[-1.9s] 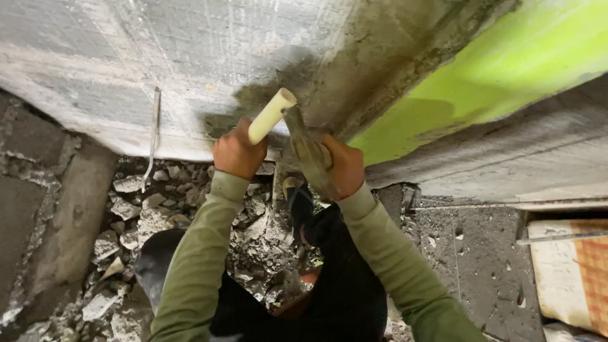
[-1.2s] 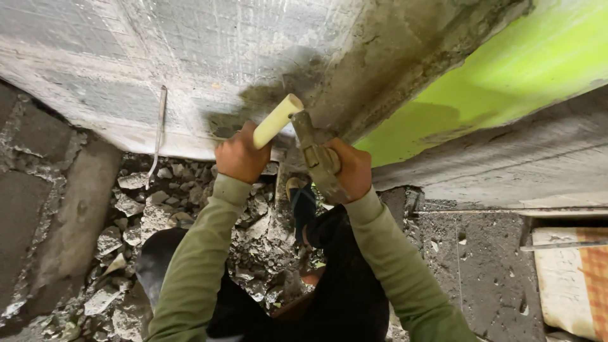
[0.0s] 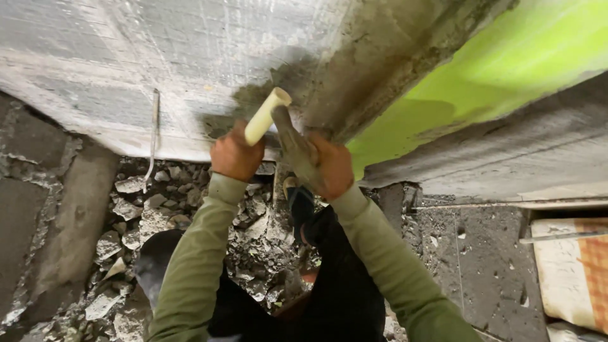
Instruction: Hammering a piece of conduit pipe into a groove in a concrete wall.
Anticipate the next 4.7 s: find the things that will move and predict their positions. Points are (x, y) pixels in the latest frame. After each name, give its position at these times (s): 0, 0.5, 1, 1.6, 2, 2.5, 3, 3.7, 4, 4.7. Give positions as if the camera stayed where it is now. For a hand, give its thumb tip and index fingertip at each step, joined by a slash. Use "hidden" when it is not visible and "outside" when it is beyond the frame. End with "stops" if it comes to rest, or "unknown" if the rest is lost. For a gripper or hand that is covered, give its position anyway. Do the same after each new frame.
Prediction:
claw hammer with wooden handle: (303, 152) (301, 155) (300, 172) (301, 177) (301, 177) (305, 152) (315, 161) (305, 167) (303, 169) (305, 173)
right hand: (302, 144)/(305, 151) (295, 155)/(307, 150) (294, 177)/(303, 164) (295, 181)/(305, 169) (300, 188)/(304, 167) (296, 157)/(306, 152) (305, 157)/(317, 161) (301, 160)/(312, 162) (300, 161)/(312, 165) (298, 163)/(310, 167)

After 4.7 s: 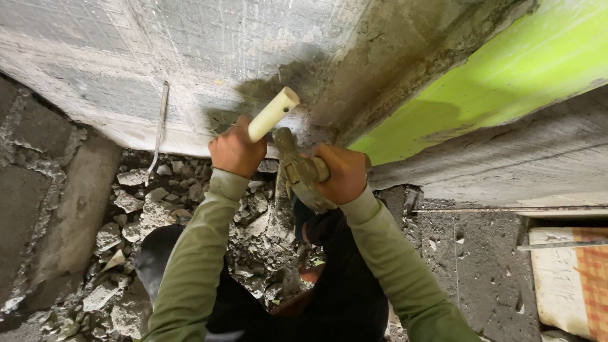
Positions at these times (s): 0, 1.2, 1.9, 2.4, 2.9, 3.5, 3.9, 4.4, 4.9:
claw hammer with wooden handle: (311, 170) (311, 170) (310, 152) (316, 164) (309, 148) (313, 165) (310, 162) (298, 183) (301, 185)
left hand: (263, 130)/(251, 133) (265, 130)/(251, 133) (262, 132)/(250, 134) (263, 130)/(251, 134) (266, 131)/(256, 133) (266, 131)/(256, 131) (267, 128)/(257, 127) (261, 126)/(248, 126) (253, 120)/(242, 121)
right hand: (304, 159)/(316, 164) (300, 161)/(313, 165) (302, 157)/(316, 155) (305, 156)/(314, 160) (303, 160)/(305, 136) (298, 164)/(313, 159) (303, 160)/(312, 155) (293, 170)/(307, 175) (292, 174)/(303, 173)

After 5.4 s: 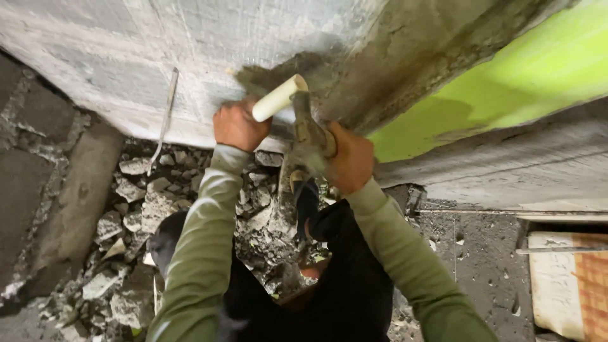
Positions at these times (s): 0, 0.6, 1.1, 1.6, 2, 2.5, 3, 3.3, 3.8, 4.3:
cream plastic conduit pipe: (276, 100) (275, 96) (276, 98) (268, 100) (264, 137) (281, 167) (279, 172) (262, 167) (240, 97) (242, 90)
claw hammer with wooden handle: (317, 140) (329, 150) (313, 155) (342, 141) (359, 139) (356, 134) (345, 132) (345, 117) (361, 130) (313, 113)
left hand: (265, 112)/(257, 110) (264, 110)/(254, 104) (267, 110)/(256, 106) (264, 111)/(255, 107) (296, 153)/(295, 149) (303, 184)/(293, 181) (309, 188)/(293, 184) (303, 182)/(286, 178) (258, 109)/(248, 105) (258, 106)/(255, 118)
right hand: (312, 142)/(327, 142) (339, 142)/(335, 143) (311, 157)/(316, 145) (311, 153)/(322, 127) (342, 132)/(358, 118) (343, 120)/(354, 120) (310, 143)/(320, 119) (305, 135)/(318, 123) (328, 132)/(336, 127) (306, 144)/(322, 114)

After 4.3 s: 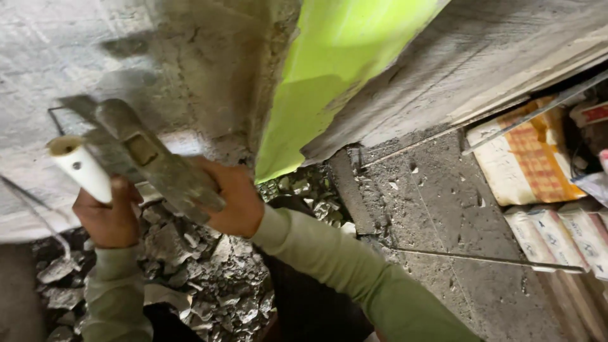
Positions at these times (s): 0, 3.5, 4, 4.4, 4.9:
cream plastic conduit pipe: (85, 173) hidden hidden hidden (121, 166)
claw hammer with wooden handle: (166, 169) hidden (206, 141) (213, 144) (232, 144)

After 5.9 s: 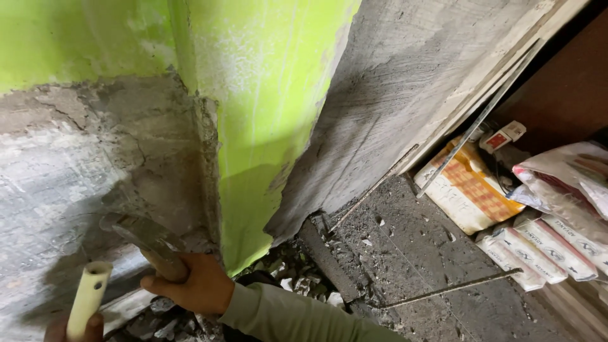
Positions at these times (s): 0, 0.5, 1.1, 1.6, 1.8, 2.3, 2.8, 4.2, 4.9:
cream plastic conduit pipe: (86, 304) (91, 296) (120, 285) (114, 292) (104, 284) (96, 285) (89, 283) (91, 276) (86, 277)
claw hammer with wooden handle: (164, 260) (166, 260) (211, 227) (209, 236) (185, 257) (162, 280) (165, 296) (161, 307) (157, 287)
left hand: (100, 319)/(91, 317) (101, 310)/(87, 312) (123, 311)/(99, 314) (123, 304)/(97, 305) (116, 299)/(89, 299) (106, 298)/(84, 301) (101, 295)/(86, 298) (101, 290)/(78, 299) (100, 289)/(76, 302)
right hand: (150, 288)/(163, 282) (153, 288)/(165, 279) (190, 257)/(196, 249) (186, 258)/(199, 266) (154, 288)/(179, 266) (164, 293)/(169, 276) (185, 294)/(178, 281) (179, 305)/(173, 286) (179, 288)/(171, 268)

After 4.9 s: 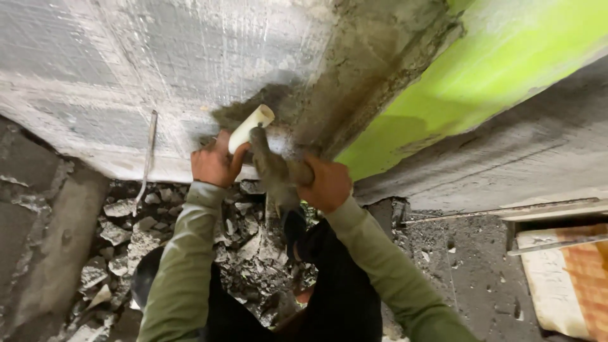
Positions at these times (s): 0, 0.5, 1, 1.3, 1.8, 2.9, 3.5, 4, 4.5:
cream plastic conduit pipe: (247, 130) (253, 145) (252, 143) (250, 142) (249, 137) (250, 137) (260, 149) (246, 142) (241, 134)
claw hammer with wooden handle: (288, 172) (324, 183) (306, 216) (311, 208) (293, 172) (290, 173) (313, 158) (293, 211) (289, 213)
left hand: (251, 145)/(230, 143) (254, 158)/(235, 149) (255, 156)/(236, 149) (253, 157)/(235, 151) (252, 152)/(235, 151) (255, 151)/(235, 149) (264, 165)/(242, 154) (249, 161)/(235, 146) (247, 153)/(233, 142)
right hand: (301, 184)/(305, 166) (310, 187)/(318, 178) (295, 188)/(307, 193) (298, 183)/(311, 188) (301, 186)/(308, 175) (296, 190)/(306, 170) (315, 170)/(318, 157) (288, 203)/(298, 192) (280, 207)/(291, 193)

